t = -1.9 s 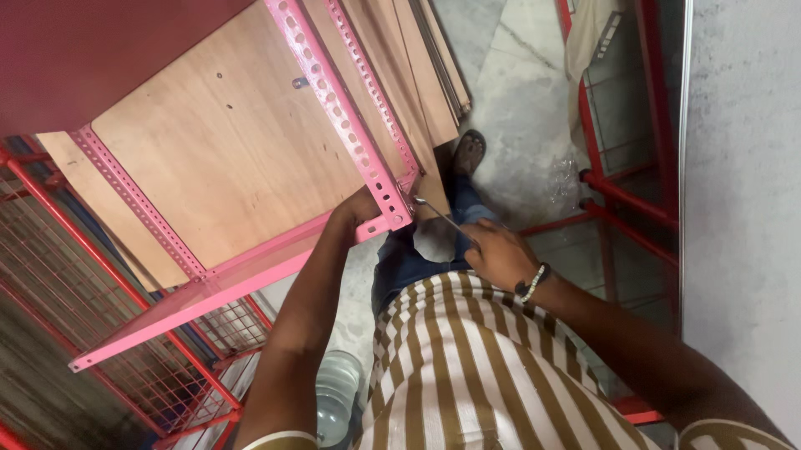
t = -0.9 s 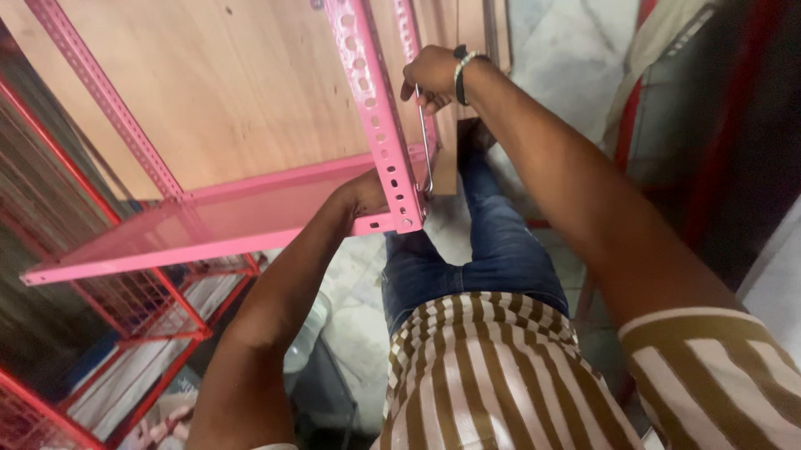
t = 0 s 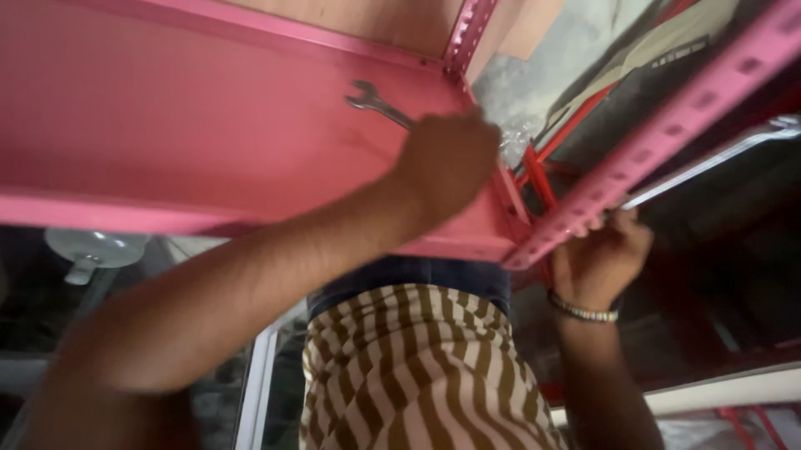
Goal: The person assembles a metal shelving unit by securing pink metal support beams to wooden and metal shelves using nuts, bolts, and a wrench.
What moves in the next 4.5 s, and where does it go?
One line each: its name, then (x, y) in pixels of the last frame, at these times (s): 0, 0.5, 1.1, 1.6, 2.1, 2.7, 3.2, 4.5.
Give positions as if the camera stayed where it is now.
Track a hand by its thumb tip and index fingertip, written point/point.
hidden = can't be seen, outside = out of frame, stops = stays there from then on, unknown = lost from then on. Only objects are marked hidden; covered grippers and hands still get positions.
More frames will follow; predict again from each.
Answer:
long silver ring wrench: (701, 166) (726, 195) (759, 234) (722, 231) (702, 226) (678, 221) (596, 306) (618, 303)
short silver open-ended wrench: (414, 125) (470, 131) (509, 223) (532, 223) (550, 205) hidden hidden hidden
left hand: (472, 157)/(475, 154) (524, 94)/(495, 141) (493, 223)/(494, 222) (524, 233)/(517, 227) (535, 216)/(528, 214) (519, 186)/(520, 182) (546, 196)/(538, 174) (536, 184)/(543, 170)
right hand: (616, 219)/(603, 217) (639, 246)/(615, 242) (679, 264)/(660, 263) (662, 252)/(639, 259) (640, 246)/(617, 241) (632, 265)/(624, 251) (593, 345)/(591, 312) (606, 344)/(605, 321)

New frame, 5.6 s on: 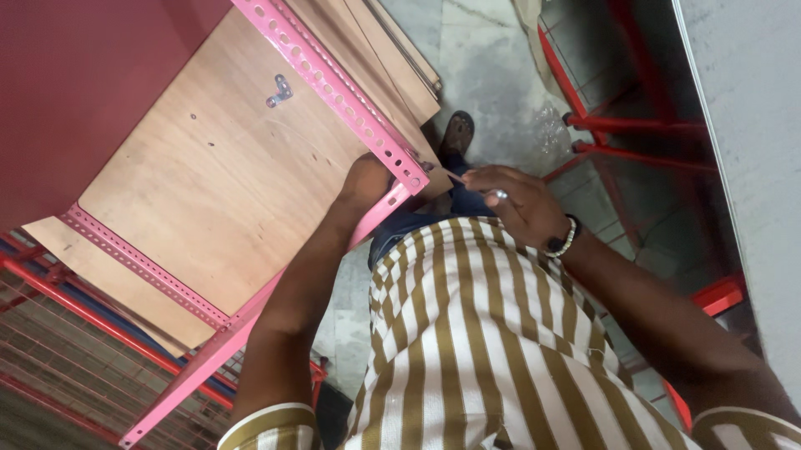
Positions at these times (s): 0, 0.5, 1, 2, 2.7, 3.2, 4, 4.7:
long silver ring wrench: (463, 181) (446, 169) (451, 173) (390, 122) (392, 121) (388, 138) (394, 122) (423, 139)
right hand: (484, 201)/(471, 188) (460, 169)/(450, 165) (460, 174)/(452, 168) (363, 87)/(372, 91) (367, 99)/(369, 106) (356, 111)/(360, 121) (358, 63)/(367, 82) (397, 80)/(395, 93)

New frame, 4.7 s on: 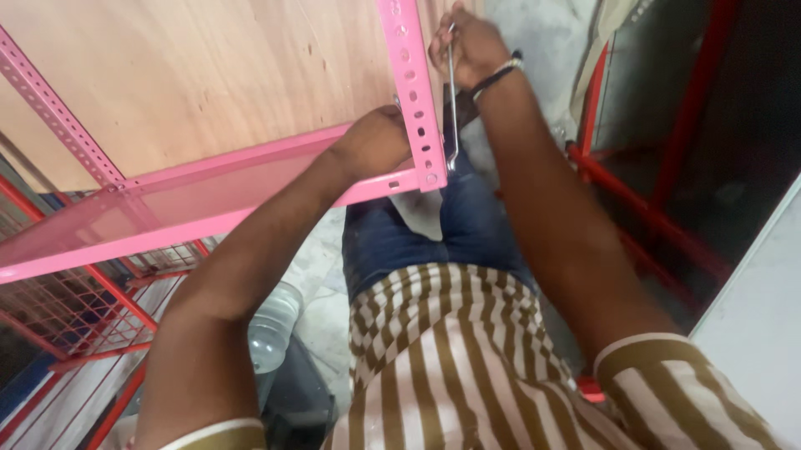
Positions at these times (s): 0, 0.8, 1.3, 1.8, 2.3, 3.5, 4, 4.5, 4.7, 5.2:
long silver ring wrench: (452, 98) (454, 115) (457, 135) (461, 175) (477, 192) (555, 199) (500, 216) (494, 227) (485, 212) (492, 213)
left hand: (422, 151)/(427, 141) (418, 150)/(420, 147) (419, 152)/(422, 144) (424, 157)/(424, 145) (423, 148)/(424, 139) (422, 145)/(429, 135) (412, 143)/(416, 133) (417, 141)/(428, 125) (421, 146)/(430, 130) (424, 144)/(429, 133)
right hand: (459, 7)/(450, 24) (445, 21)/(439, 33) (444, 89)/(448, 94) (462, 169)/(456, 171) (499, 220)/(485, 226) (563, 220)/(552, 209) (532, 263)/(529, 240) (508, 271)/(508, 242) (499, 249)/(495, 229) (502, 234)/(498, 231)

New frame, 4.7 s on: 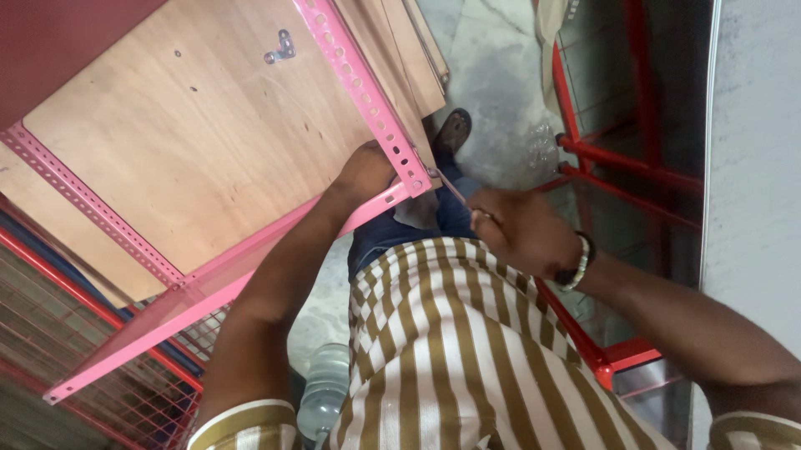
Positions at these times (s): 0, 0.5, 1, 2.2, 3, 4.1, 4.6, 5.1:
long silver ring wrench: (459, 198) (460, 193) (472, 178) (434, 172) (442, 199) (436, 186) (435, 112) (436, 116)
right hand: (479, 223)/(473, 211) (471, 204)/(473, 208) (525, 157)/(507, 178) (460, 147)/(463, 181) (484, 199)/(480, 229) (474, 202)/(488, 222) (435, 17)/(440, 49) (460, 28)/(450, 70)

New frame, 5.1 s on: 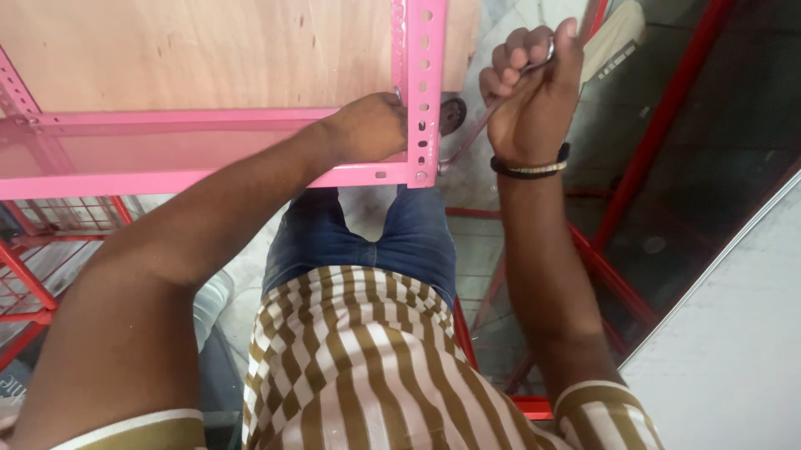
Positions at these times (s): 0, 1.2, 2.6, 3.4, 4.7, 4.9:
long silver ring wrench: (491, 112) (469, 103) (444, 156) (459, 246) (472, 212) (477, 196)
right hand: (581, 31)/(539, 71) outside/(511, 29) (474, 124)/(458, 131) (480, 281)/(472, 273) (477, 246)/(478, 224) (484, 225)/(480, 214)

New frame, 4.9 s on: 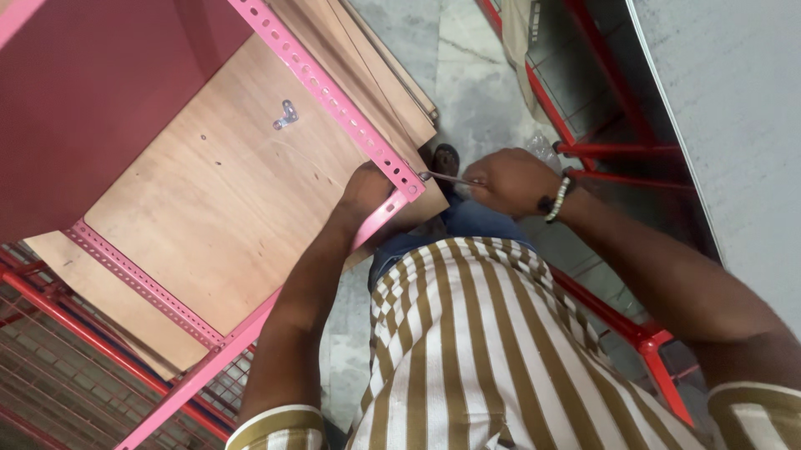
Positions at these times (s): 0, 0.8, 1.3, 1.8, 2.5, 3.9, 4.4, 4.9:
long silver ring wrench: (454, 179) (469, 196) (433, 182) (440, 196) (433, 191) (446, 195) (452, 184) (447, 187)
right hand: (473, 193)/(470, 190) (487, 217)/(476, 198) (441, 198)/(457, 195) (450, 207)/(454, 210) (434, 194)/(440, 200) (448, 218)/(452, 215) (481, 194)/(468, 220) (458, 206)/(477, 217)

